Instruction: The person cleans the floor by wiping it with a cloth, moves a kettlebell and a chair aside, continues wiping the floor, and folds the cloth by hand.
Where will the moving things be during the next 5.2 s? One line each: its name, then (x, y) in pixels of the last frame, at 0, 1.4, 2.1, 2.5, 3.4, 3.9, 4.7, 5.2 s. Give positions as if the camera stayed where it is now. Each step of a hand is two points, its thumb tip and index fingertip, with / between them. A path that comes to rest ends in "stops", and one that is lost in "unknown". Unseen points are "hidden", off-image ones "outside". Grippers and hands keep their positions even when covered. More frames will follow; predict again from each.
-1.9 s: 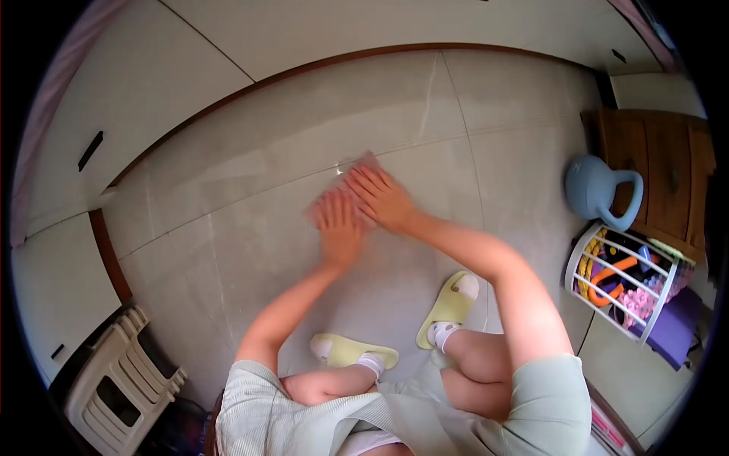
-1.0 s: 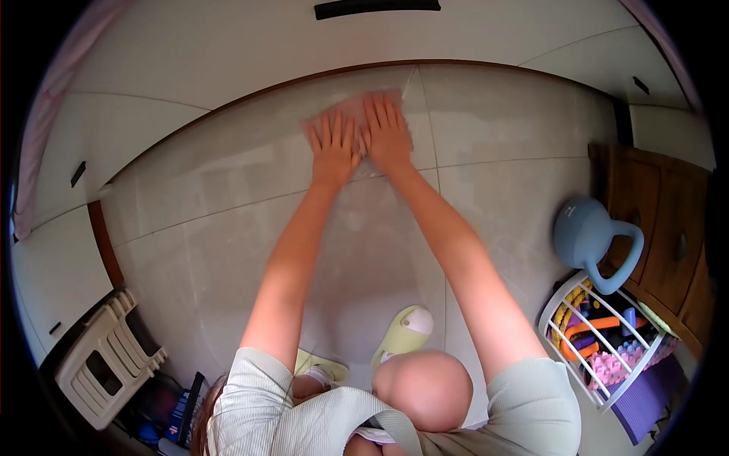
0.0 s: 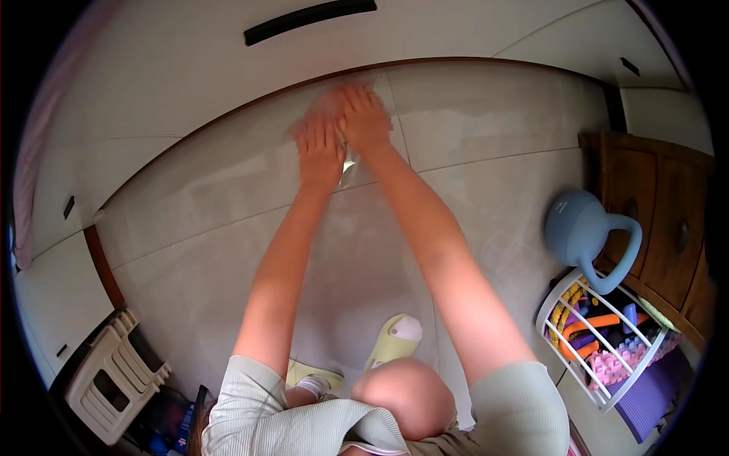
pink cleaning cloth: (338, 116) (392, 115) (448, 154) (431, 232) (329, 229) (255, 286) (275, 294) (263, 291)
left hand: (338, 144)/(328, 116) (388, 139)/(379, 110) (438, 174)/(443, 146) (420, 256)/(430, 230) (320, 242)/(321, 216) (270, 313)/(255, 293) (296, 315)/(278, 295) (280, 306)/(256, 294)
right hand: (339, 115)/(341, 89) (394, 110)/(394, 83) (449, 167)/(462, 141) (428, 249)/(440, 225) (343, 244)/(339, 214) (254, 300)/(237, 284) (271, 301)/(253, 284) (263, 297)/(243, 282)

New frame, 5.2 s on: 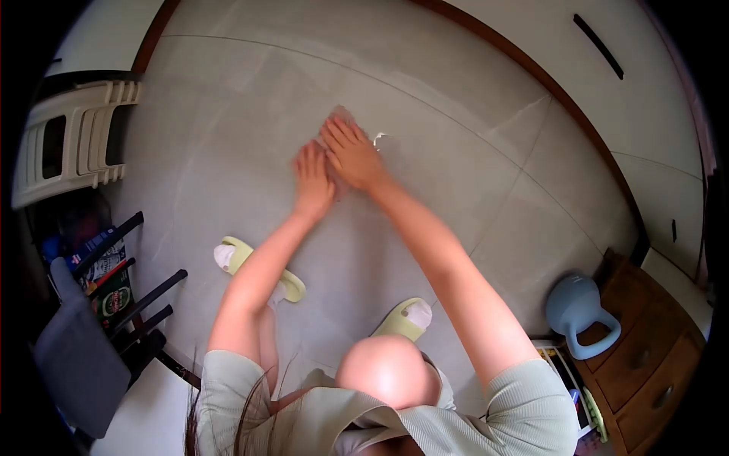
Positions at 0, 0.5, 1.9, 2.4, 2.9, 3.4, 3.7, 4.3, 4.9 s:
pink cleaning cloth: (333, 150) (382, 192) (432, 223) (435, 218) (501, 253) (525, 225) (515, 261) (505, 275) (508, 275)
left hand: (329, 180)/(319, 149) (386, 223)/(369, 200) (437, 252)/(424, 228) (441, 247)/(425, 225) (487, 289)/(492, 262) (507, 241)/(520, 219) (498, 272)/(517, 258) (477, 279)/(501, 265) (474, 284)/(500, 276)
right hand: (329, 155)/(326, 126) (382, 205)/(381, 167) (428, 220)/(426, 195) (422, 213)/(424, 188) (506, 253)/(518, 236) (524, 220)/(544, 212) (519, 258)/(537, 252) (510, 269)/(532, 265) unknown

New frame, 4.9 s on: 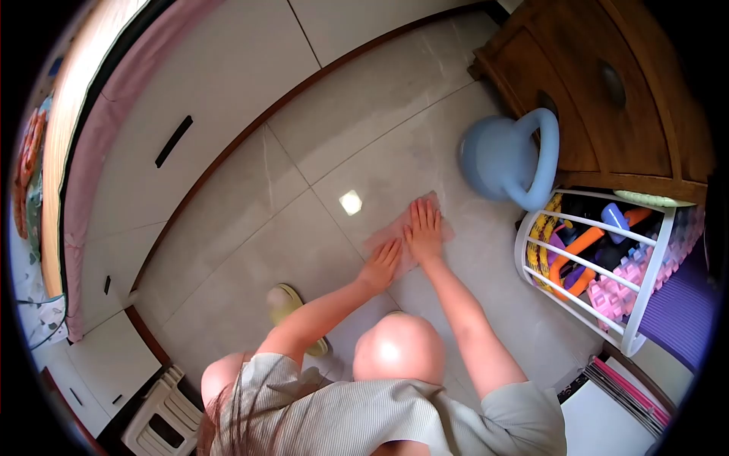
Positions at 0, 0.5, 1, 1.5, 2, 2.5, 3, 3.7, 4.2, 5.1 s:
pink cleaning cloth: (408, 235) (412, 235) (386, 207) (332, 127) (381, 83) (391, 176) (379, 159) (417, 74) (418, 158) (432, 233)
left hand: (392, 274)/(399, 247) (396, 261)/(392, 234) (383, 232)/(366, 213) (331, 155)/(315, 135) (370, 97)/(374, 77) (376, 200)/(382, 178) (369, 181)/(368, 158) (403, 87)/(404, 68) (406, 175)/(417, 153) (415, 247)/(430, 229)

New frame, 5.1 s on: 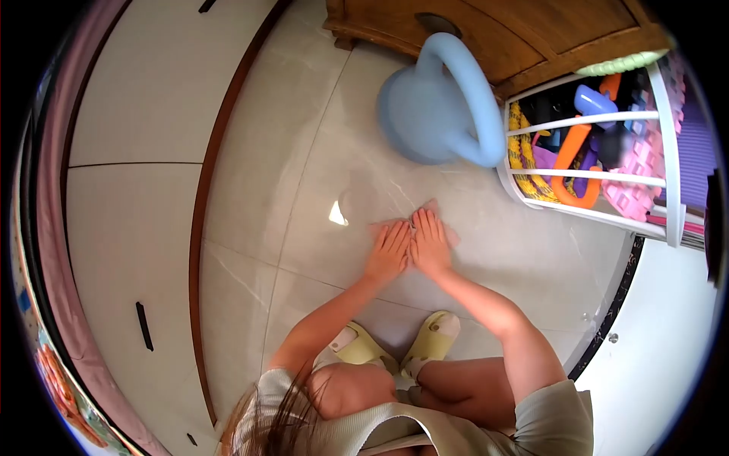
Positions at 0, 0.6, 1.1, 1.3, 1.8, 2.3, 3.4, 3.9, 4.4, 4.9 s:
pink cleaning cloth: (411, 235) (412, 255) (412, 255) (412, 255) (412, 255) (412, 255) (418, 233) (357, 164) (394, 101) (425, 181)
blue kettlebell: (436, 111) (435, 109) (411, 128) (389, 129) (346, 116) (278, 96) (269, 96) stops
left hand: (405, 255)/(408, 229) (456, 71)/(453, 73) (403, 126)/(392, 129) (346, 147)/(339, 148) (261, 150)/(261, 160) (213, 172)/(234, 147) (406, 261)/(405, 233) (359, 198)/(338, 176) (395, 135)/(382, 108) (417, 222)/(406, 194)
right hand: (412, 239)/(416, 214) (490, 137)/(504, 115) (400, 198)/(405, 166) (373, 208)/(371, 186) (373, 183)/(412, 123) (284, 100)/(264, 53) (410, 246)/(413, 220) (342, 182)/(329, 158) (386, 108)/(386, 83) (411, 194)/(416, 166)

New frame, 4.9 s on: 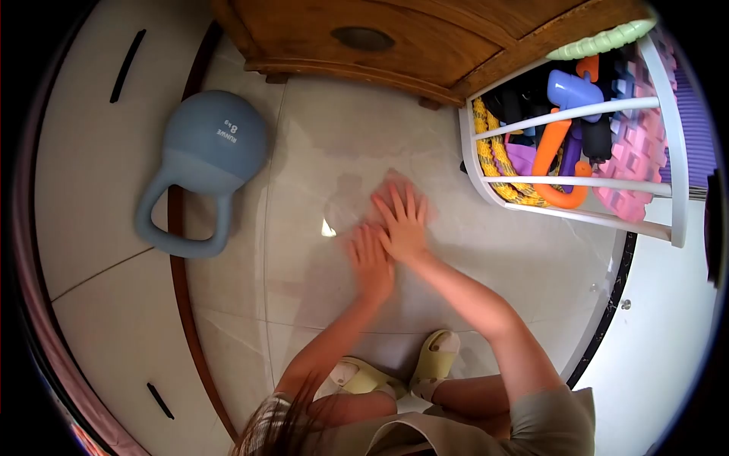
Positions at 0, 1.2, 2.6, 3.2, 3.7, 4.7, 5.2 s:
pink cleaning cloth: (387, 219) (353, 191) (373, 307) (343, 294) (431, 318) (336, 345) (415, 345)
left hand: (392, 255)/(374, 229) (341, 207)/(336, 177) (380, 318)/(354, 305) (354, 306)/(327, 300) (436, 328)/(409, 325) (338, 337)/(315, 336) (426, 343)/(402, 340)
right hand: (379, 228)/(379, 197) (352, 188)/(372, 164) unknown

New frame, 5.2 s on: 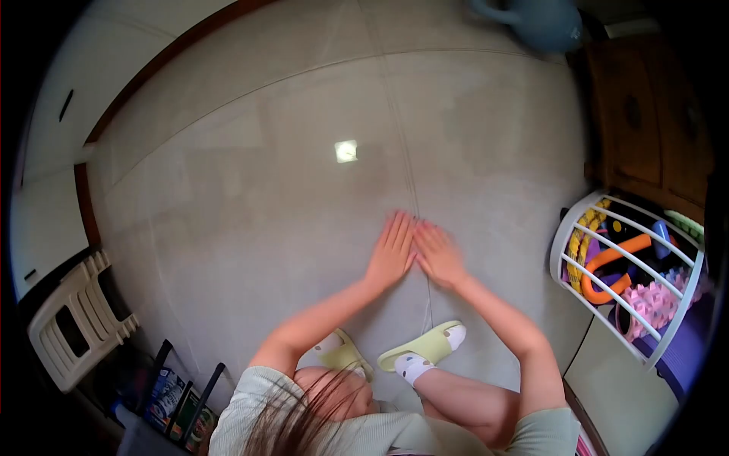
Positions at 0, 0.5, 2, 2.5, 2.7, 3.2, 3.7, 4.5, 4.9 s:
pink cleaning cloth: (415, 239) (338, 231) (229, 176) (281, 281) (285, 282) (296, 277) (292, 272) (182, 236) (194, 256)
left hand: (415, 253)/(411, 221) (341, 238)/(327, 211) (230, 179)/(214, 159) (286, 285)/(264, 272) (287, 285)/(263, 272) (291, 282)/(271, 258) (300, 280)/(282, 256) (185, 240)/(171, 228) (196, 260)/(180, 246)
right hand: (419, 255)/(417, 230) (345, 248)/(338, 223) (239, 191)/(228, 166) (292, 295)/(273, 278) (295, 295)/(274, 278) (317, 281)/(294, 266) (311, 286)/(291, 266) (190, 243)/(178, 229) (202, 265)/(192, 248)

